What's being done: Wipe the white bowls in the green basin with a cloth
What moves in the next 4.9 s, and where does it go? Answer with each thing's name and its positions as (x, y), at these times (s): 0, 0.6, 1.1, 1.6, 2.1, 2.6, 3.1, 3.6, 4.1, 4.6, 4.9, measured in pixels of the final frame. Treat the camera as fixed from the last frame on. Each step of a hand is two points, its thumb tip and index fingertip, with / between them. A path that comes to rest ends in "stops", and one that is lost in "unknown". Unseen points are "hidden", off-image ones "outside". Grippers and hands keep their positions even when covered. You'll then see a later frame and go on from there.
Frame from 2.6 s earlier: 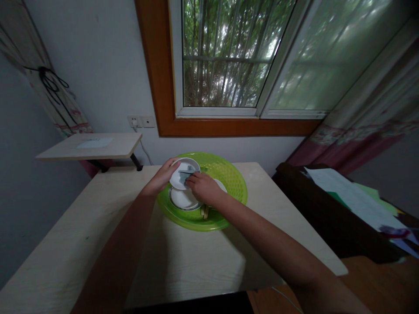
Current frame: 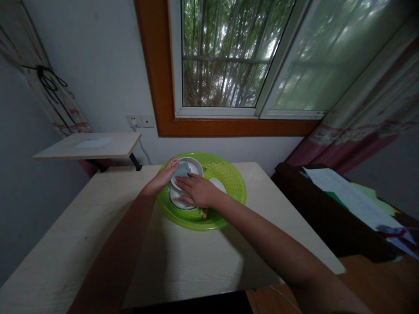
white bowl with flower pattern: (187, 173) (186, 173) (186, 172) (186, 172) (180, 164) (185, 170) (189, 172) (193, 170) (191, 166) (184, 168) (182, 169)
gray-blue cloth: (183, 171) (190, 164) (182, 175) (181, 176) (203, 166) (204, 163) hidden hidden hidden (196, 156) (196, 155)
left hand: (179, 161)/(182, 161) (179, 160)/(182, 160) (177, 160)/(180, 160) (178, 160)/(180, 161) (169, 156)/(170, 156) (177, 160)/(178, 158) (183, 165)/(186, 158) (184, 168)/(180, 159) (187, 171)/(186, 166) (176, 165)/(181, 157) (176, 159)/(180, 157)
right hand: (180, 199)/(175, 183) (192, 184)/(187, 173) (187, 193)/(178, 185) (186, 195)/(176, 184) (208, 166)/(205, 159) (201, 165)/(201, 159) (201, 175)/(196, 166) (204, 173)/(199, 166) (204, 173)/(198, 158) (193, 178)/(190, 162) (193, 179)/(187, 164)

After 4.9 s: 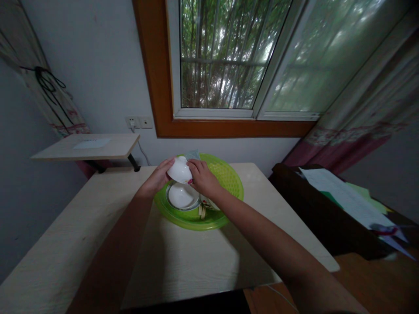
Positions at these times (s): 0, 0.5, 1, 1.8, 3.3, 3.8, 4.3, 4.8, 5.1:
gray-blue cloth: (194, 156) (190, 160) (193, 160) (187, 167) (193, 168) (196, 164) (184, 172) (197, 166) (195, 169)
left hand: (174, 160)/(178, 158) (178, 169)/(171, 154) (177, 170)/(175, 157) (182, 174)/(184, 167) (180, 174)/(184, 166) (175, 170)/(180, 163) (175, 170)/(179, 163) (173, 168)/(177, 162) (171, 164)/(173, 158)
right hand: (191, 179)/(185, 164) (185, 182)/(185, 160) (196, 171)/(191, 156) (191, 176)/(180, 165) (196, 172)/(187, 160) (197, 167)/(191, 158) (189, 178)/(178, 169) (197, 167)/(194, 167) (197, 169)/(195, 171)

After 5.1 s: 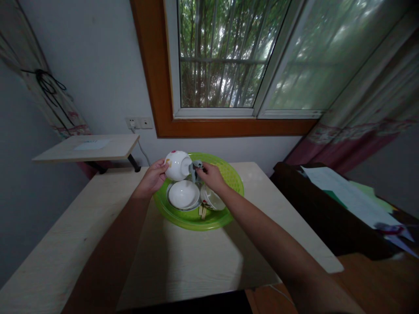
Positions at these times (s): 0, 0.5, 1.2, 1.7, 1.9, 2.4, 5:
white bowl with flower pattern: (177, 166) (177, 166) (179, 167) (180, 169) (180, 168) (181, 169) (192, 176)
left hand: (171, 164)/(173, 158) (173, 165)/(174, 159) (175, 167)/(177, 161) (176, 168)/(179, 162) (175, 168)/(177, 161) (176, 169)/(179, 162) (190, 175)/(190, 160)
right hand: (197, 169)/(195, 171) (196, 170)/(190, 164) (196, 170)/(189, 162) (195, 172)/(192, 166) stops

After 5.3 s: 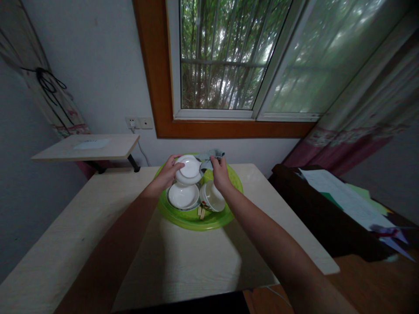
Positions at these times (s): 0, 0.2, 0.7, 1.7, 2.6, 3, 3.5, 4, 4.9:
white bowl with flower pattern: (189, 169) (185, 167) (184, 167) (182, 168) (181, 168) (181, 169) (181, 170) (180, 168) (176, 163)
gray-blue cloth: (209, 158) (211, 156) (203, 164) (188, 162) (184, 169) (184, 170) (184, 172) (183, 170) (183, 162)
left hand: (185, 165)/(182, 157) (179, 163)/(176, 156) (182, 165)/(176, 154) (179, 163)/(174, 155) (178, 162)/(174, 156) (177, 160)/(172, 157) (177, 161)/(173, 157) (175, 160)/(170, 157) (168, 153)/(174, 154)
right hand: (210, 157)/(210, 158) (213, 158)/(216, 158) (203, 166)/(205, 159) (192, 173)/(184, 168) (184, 182)/(180, 169) (186, 182)/(182, 174) (187, 181)/(182, 176) (186, 180)/(181, 173) (189, 180)/(180, 167)

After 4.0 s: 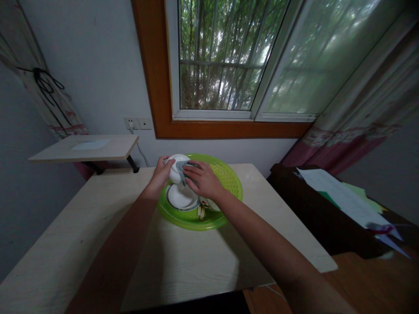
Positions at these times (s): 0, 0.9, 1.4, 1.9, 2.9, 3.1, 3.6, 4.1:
white bowl with flower pattern: (179, 168) (175, 163) (177, 163) (182, 170) (185, 174) (185, 169) (187, 167) (191, 167)
gray-blue cloth: (183, 170) (183, 162) (182, 166) (193, 164) (191, 164) (199, 165) (202, 163) hidden
left hand: (174, 160)/(170, 157) (168, 154)/(174, 154) (168, 155)/(175, 155) unknown
right hand: (186, 180)/(181, 173) (189, 180)/(180, 167) (188, 183)/(178, 175) (194, 170)/(192, 157) (189, 174)/(189, 158) (193, 170)/(193, 158) (197, 164)/(196, 157) (198, 163)/(199, 154)

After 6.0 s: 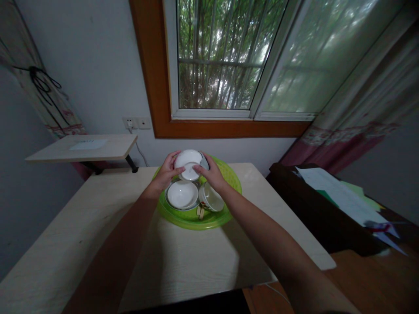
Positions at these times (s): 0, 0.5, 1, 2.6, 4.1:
white bowl with flower pattern: (189, 165) (188, 168) hidden (175, 165) (180, 173)
gray-blue cloth: (205, 162) (201, 164) (197, 163) (188, 165) (192, 167)
right hand: (194, 167)/(198, 152) (192, 171)/(193, 154) (197, 169)/(189, 158) (191, 172)/(185, 164) (188, 179)/(188, 159)

